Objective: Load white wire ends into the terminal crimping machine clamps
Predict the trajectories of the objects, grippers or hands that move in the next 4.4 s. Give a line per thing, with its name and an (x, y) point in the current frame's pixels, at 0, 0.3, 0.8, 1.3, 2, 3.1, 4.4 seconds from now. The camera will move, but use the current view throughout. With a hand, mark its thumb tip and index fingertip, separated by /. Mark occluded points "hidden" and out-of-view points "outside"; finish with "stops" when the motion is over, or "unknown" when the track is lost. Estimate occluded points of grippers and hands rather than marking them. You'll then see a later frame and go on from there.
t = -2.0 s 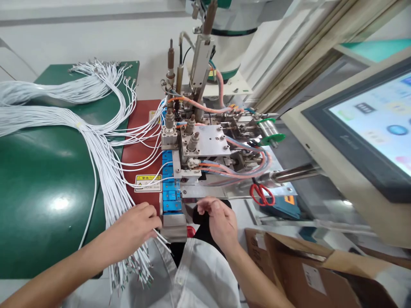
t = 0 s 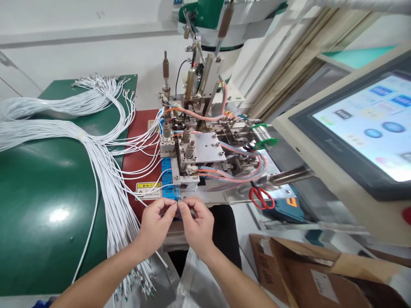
white cable: (173, 203) (174, 210) (176, 204) (176, 205) (174, 204) (171, 203) (165, 187)
left hand: (176, 205)/(178, 208) (175, 211)/(177, 216) (174, 207)/(175, 212) (175, 206)/(176, 211) (173, 205)/(175, 209) (165, 204)/(170, 204) (159, 248)/(157, 250)
right hand: (182, 203)/(180, 209) (181, 209)/(180, 213) (184, 204)/(182, 211) (181, 205)/(181, 210) (179, 204)/(179, 212) (184, 201)/(185, 208) (206, 197)/(201, 211)

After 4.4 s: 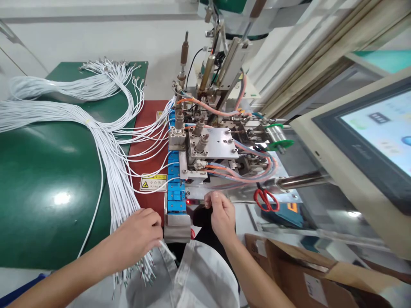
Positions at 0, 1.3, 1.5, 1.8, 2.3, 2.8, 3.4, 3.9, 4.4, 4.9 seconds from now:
white cable: (164, 245) (182, 200) (183, 201) (181, 213) (183, 201) (179, 198) (177, 196) (177, 196) (171, 180) (171, 180)
white cable: hidden hidden hidden hidden hidden hidden hidden hidden (156, 234) (175, 224)
left hand: (162, 239)/(160, 241) (182, 201)/(185, 209) (183, 202)/(188, 205) (181, 213)/(183, 226) (182, 205)/(186, 208) (173, 201)/(178, 199) (168, 195)/(174, 196) (167, 198)/(174, 198) (154, 234)/(148, 244) (173, 221)/(174, 226)
right hand: (214, 193)/(207, 206) (190, 198)/(188, 204) (190, 200)/(189, 204) (189, 210)/(188, 217) (190, 200)/(187, 203) (193, 197)/(190, 202) (190, 191)/(189, 199) (192, 189)/(191, 198) (210, 192)/(203, 203) (208, 200)/(200, 208)

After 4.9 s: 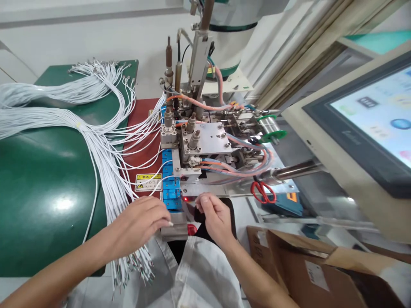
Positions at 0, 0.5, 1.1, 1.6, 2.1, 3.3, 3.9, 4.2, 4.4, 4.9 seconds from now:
white cable: (170, 223) (176, 197) (173, 195) (172, 193) (173, 194) (173, 196) (174, 195) (173, 194) (173, 194) (169, 185)
left hand: (167, 220)/(169, 225) (171, 200)/(176, 197) (171, 198)/(177, 196) (170, 197)/(174, 196) (170, 197)/(174, 198) (170, 200)/(174, 200) (165, 195)/(172, 197) (164, 195)/(171, 197) (164, 195)/(171, 197) (160, 201)/(168, 194)
right hand: (201, 197)/(195, 205) (184, 198)/(181, 199) (180, 194)/(177, 198) (179, 193)/(176, 197) (180, 194)/(177, 199) (181, 195)/(178, 201) (186, 194)/(185, 199) (186, 191)/(185, 198) (184, 188)/(185, 197) (196, 183)/(192, 192)

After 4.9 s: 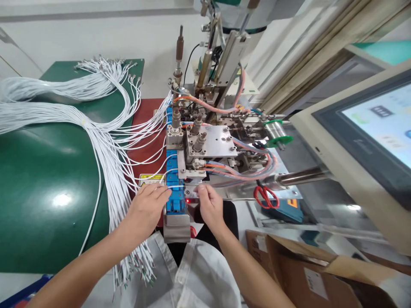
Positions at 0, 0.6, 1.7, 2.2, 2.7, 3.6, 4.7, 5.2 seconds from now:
white cable: (173, 187) (170, 179) stops
white cable: hidden (177, 224) (182, 198) (181, 197) (181, 206) (180, 200) (177, 195) (176, 195)
left hand: (163, 201)/(172, 195) (173, 220)/(172, 223) (180, 200)/(185, 202) (181, 200)/(185, 198) (179, 207)/(186, 211) (178, 201)/(181, 195) (165, 193)/(174, 196) (166, 197)/(173, 196)
right hand: (201, 185)/(196, 194) (205, 209)/(196, 210) (188, 199)/(187, 205) (189, 198)/(186, 201) (188, 204)/(189, 210) (190, 199)/(188, 202) (188, 188)/(189, 199) (189, 188)/(189, 199)

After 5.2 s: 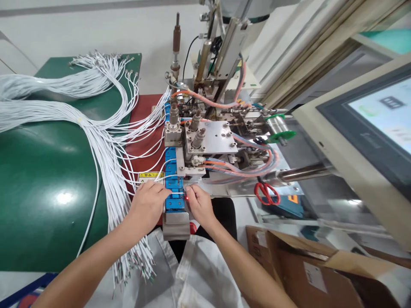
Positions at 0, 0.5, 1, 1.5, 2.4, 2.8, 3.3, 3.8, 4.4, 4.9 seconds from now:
white cable: (175, 193) (169, 176) stops
white cable: hidden (143, 218) (190, 202) (190, 199) (186, 195) (183, 194) (183, 209) (185, 198) (177, 196) (175, 194)
left hand: (165, 195)/(172, 194) (150, 229)/(144, 237) (181, 203)/(187, 194) (186, 203)/(192, 200) (186, 198)/(188, 200) (183, 196)/(184, 200) (181, 208)/(184, 213) (184, 200)/(184, 193) (172, 199)/(176, 197) (168, 192)/(172, 195)
right hand: (189, 186)/(189, 197) (210, 188)/(204, 200) (203, 203)/(196, 202) (197, 198)/(193, 203) (190, 195)/(188, 201) (190, 195)/(186, 199) (187, 204)/(188, 210) (191, 197)/(188, 200) (191, 194)/(189, 198) (189, 189)/(187, 196)

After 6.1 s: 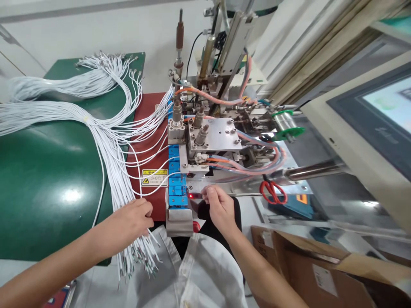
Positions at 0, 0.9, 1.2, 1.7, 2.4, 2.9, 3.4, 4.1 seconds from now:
white cable: (150, 231) (188, 197) (187, 193) (184, 192) (181, 194) stops
left hand: (149, 228)/(148, 231) (184, 201)/(191, 193) (179, 203)/(190, 195) (180, 194)/(185, 196) (179, 197)/(184, 199) (179, 195)/(182, 197) (179, 196)/(184, 195) (168, 190)/(175, 192)
right hand: (208, 187)/(202, 196) (196, 196)/(193, 202) (195, 193)/(194, 202) (189, 192)/(187, 197) (189, 195)/(186, 199) (186, 193)/(186, 202) (189, 193)/(187, 198) (191, 190)/(191, 196)

